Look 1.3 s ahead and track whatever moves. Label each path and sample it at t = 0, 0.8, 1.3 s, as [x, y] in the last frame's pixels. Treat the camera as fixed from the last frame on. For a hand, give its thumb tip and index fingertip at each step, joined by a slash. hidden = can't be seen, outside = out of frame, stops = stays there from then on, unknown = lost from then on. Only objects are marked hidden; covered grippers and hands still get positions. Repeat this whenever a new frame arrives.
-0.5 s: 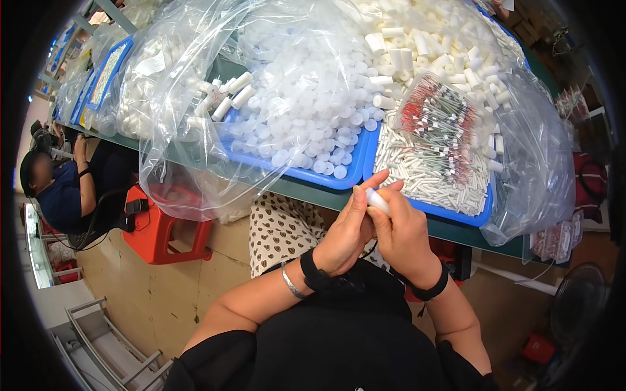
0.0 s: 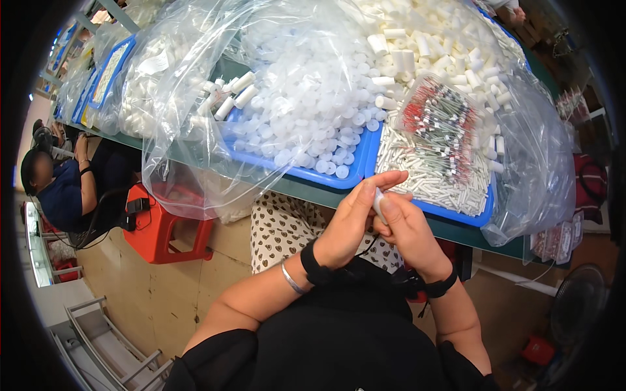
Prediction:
white plastic cylinder with translucent cap: [379, 204] [252, 95] hidden
left hand: [368, 179]/[397, 172] [237, 105]/[293, 92] [345, 161]/[348, 141]
right hand: [383, 201]/[371, 211] [374, 214]/[384, 181] [430, 148]/[431, 141]

